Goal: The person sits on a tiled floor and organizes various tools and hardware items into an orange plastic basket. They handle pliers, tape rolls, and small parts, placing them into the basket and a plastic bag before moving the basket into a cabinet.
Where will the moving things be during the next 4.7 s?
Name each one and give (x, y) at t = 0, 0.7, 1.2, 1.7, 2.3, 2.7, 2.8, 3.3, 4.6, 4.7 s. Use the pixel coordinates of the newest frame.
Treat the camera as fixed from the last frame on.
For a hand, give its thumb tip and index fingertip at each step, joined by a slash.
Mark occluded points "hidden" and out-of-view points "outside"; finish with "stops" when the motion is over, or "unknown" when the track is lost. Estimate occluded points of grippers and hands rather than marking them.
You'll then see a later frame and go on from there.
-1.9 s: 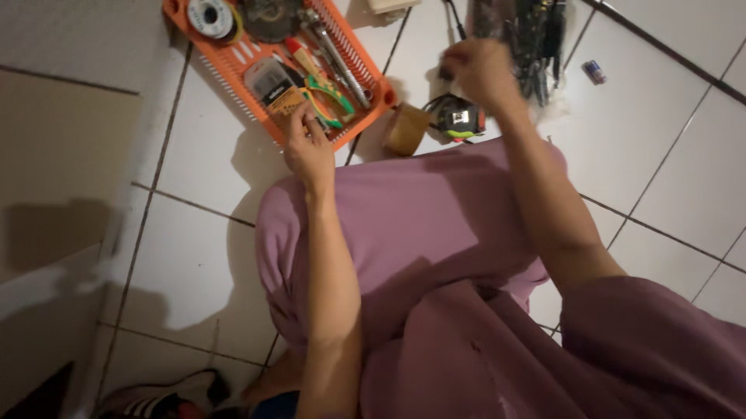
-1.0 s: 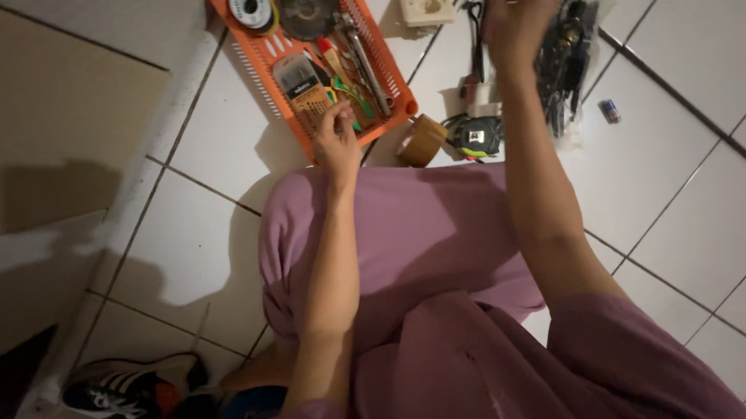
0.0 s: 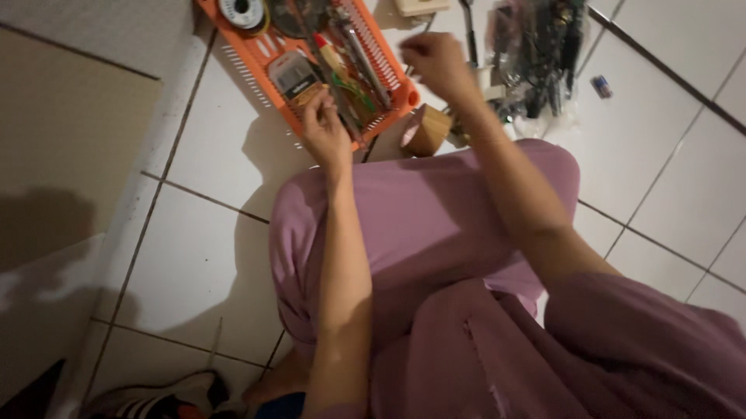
black rod device with bundled cord and adapter: (563, 41) (538, 41) (584, 109) (594, 120) (610, 116) stops
black and lime tape measure: (469, 126) (469, 126) (469, 126) (469, 126) (497, 107) (493, 105) (524, 102) (313, 65) (292, 63) (292, 63)
left hand: (327, 100)/(324, 90) (341, 118)/(343, 108) (390, 107)/(393, 98) (475, 91)/(476, 77) (485, 69)/(471, 31) (415, 98)/(408, 77) (428, 97)/(419, 70) (316, 82)/(283, 64) (278, 89)/(253, 85) (275, 88)/(251, 82)
right hand: (407, 53)/(404, 46) (521, 49)/(561, 31) (603, 73)/(630, 68) (601, 93)/(620, 84) (453, 128)/(465, 100) (491, 124)/(484, 86) (516, 133)/(513, 77) (387, 71)/(384, 41) unknown

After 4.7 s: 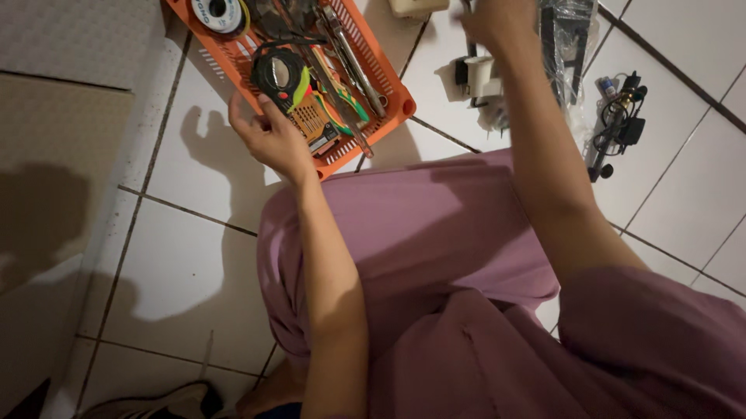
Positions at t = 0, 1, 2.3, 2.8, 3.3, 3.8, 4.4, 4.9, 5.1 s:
white plastic pipe fitting: (483, 78) (500, 6) (372, 106) stops
small black tool: hidden hidden hidden hidden (355, 22) (388, 100) stops
left hand: (262, 98)/(236, 91) (452, 83)/(451, 65) (352, 78)/(338, 64) (352, 77)/(344, 65) (326, 92)/(320, 82) (393, 134)/(380, 121) (397, 153)/(389, 135) (426, 160)/(420, 152) (452, 144)/(447, 135)
right hand: (453, 27)/(469, 7) outside (469, 45)/(473, 31) unknown

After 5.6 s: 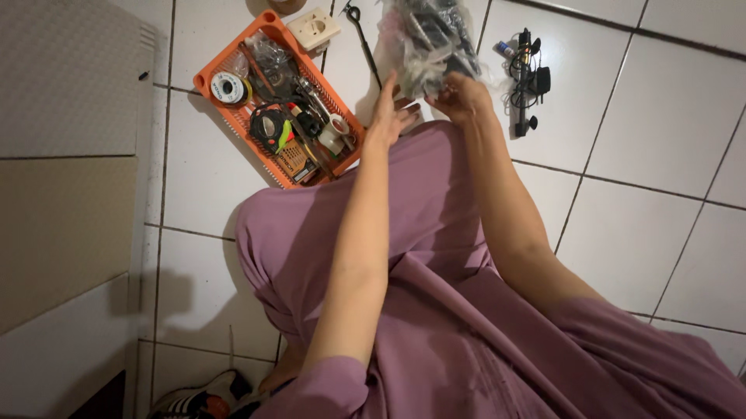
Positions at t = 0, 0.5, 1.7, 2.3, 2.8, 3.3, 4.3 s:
clear bag with pink and green contents: (420, 49) (405, 50) (374, 79) (384, 71) (434, 32) (448, 31) (449, 74)
clear bag of black parts: (446, 30) (432, 29) (440, 46) (439, 28) (485, 56) (473, 86) (473, 86)
left hand: (392, 74)/(393, 84) (398, 81)/(401, 88) (401, 118)/(388, 116) (398, 92)/(400, 100) (386, 57)/(390, 55) (464, 62)/(441, 29) (379, 46)/(369, 13)
right hand: (445, 80)/(445, 82) (441, 83)/(429, 53) (376, 21)/(362, 27) (424, 75)/(411, 55) (448, 49)/(442, 48) (462, 51)/(455, 57) (505, 19)/(492, 19)

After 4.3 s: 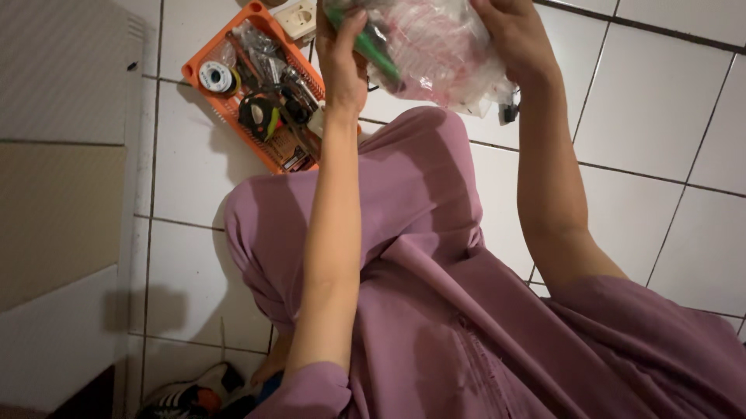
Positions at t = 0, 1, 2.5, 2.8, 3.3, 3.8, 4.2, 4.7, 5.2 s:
clear bag with pink and green contents: (425, 49) (381, 174) (340, 176) (349, 169) (368, 149) (367, 146) (348, 137) (325, 124) (368, 109)
left hand: (359, 26)/outside (339, 147)/(338, 136) (367, 183)/(350, 171) (263, 147)/(260, 139) (277, 134)/(280, 138) (282, 154)/(264, 147) (330, 155)/(304, 128) (321, 116)/(316, 95) (329, 132)/(343, 139)
right hand: outside/(468, 1) (374, 106)/(368, 110) (308, 189)/(296, 181) (300, 194)/(288, 188) (359, 173)/(348, 171) (448, 120)/(443, 110) (349, 98)/(350, 93) (352, 84)/(353, 81) unknown

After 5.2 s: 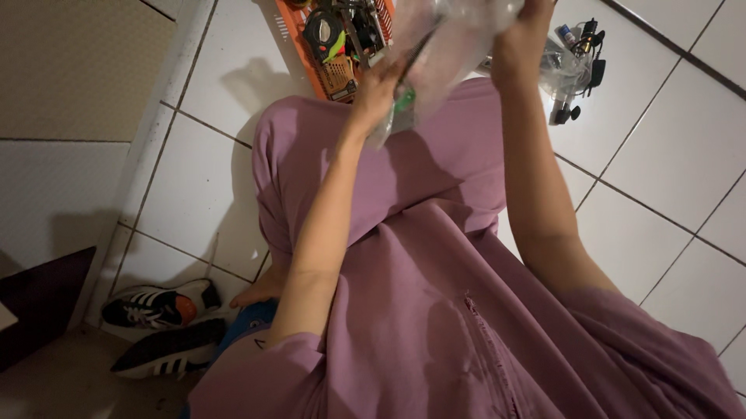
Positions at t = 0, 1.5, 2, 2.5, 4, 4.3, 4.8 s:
orange plastic basket: (332, 41) (332, 41) (329, 5) outside outside outside outside
clear bag with pink and green contents: (443, 56) outside stops
left hand: (398, 66)/(406, 80) (338, 58)/(335, 49) (311, 70)/(310, 73) (290, 22)/(287, 23) outside outside outside

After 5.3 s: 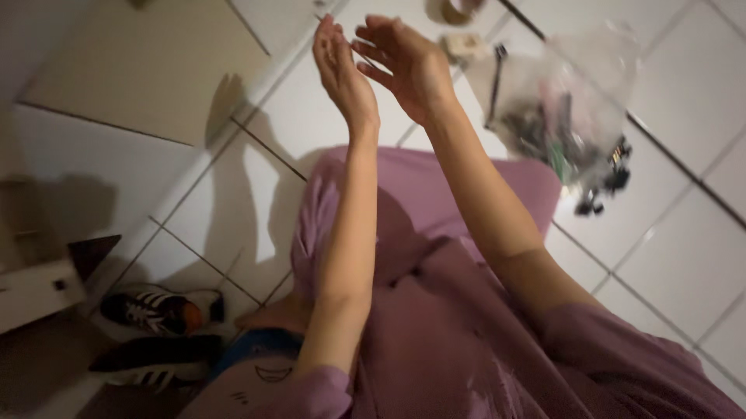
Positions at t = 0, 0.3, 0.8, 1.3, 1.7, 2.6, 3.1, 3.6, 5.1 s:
black rod device with bundled cord and adapter: (606, 178) (606, 178) (606, 178) (606, 178) (606, 178) (667, 180) (465, 164) (442, 136) (442, 136)
clear bag with pink and green contents: (571, 102) (571, 102) (571, 102) (498, 54) (474, 102) (480, 118) (445, 136) (474, 135) (458, 129)
black hooked metal rod: (495, 86) (495, 86) (495, 86) (495, 86) (495, 86) (495, 86) (495, 86) (495, 86) (563, 109)
small blue and silver part: hidden hidden hidden (605, 142) (605, 142) (605, 142) (605, 142) hidden (580, 127)
left hand: (335, 40)/(327, 18) (426, 92)/(426, 81) (468, 102)/(472, 99) (431, 16)/(416, 6) (439, 101)/(436, 95) (436, 132)/(458, 102) (430, 174)/(453, 138) (423, 162)/(447, 128) (412, 156)/(423, 116)
right hand: (401, 24)/(371, 23) (492, 117)/(481, 106) (603, 107)/(629, 101) (524, 92)/(526, 87) (521, 171)/(517, 146) (649, 175)/(693, 171) (459, 173)/(456, 162) (588, 131)/(595, 124) (563, 137)/(565, 127)

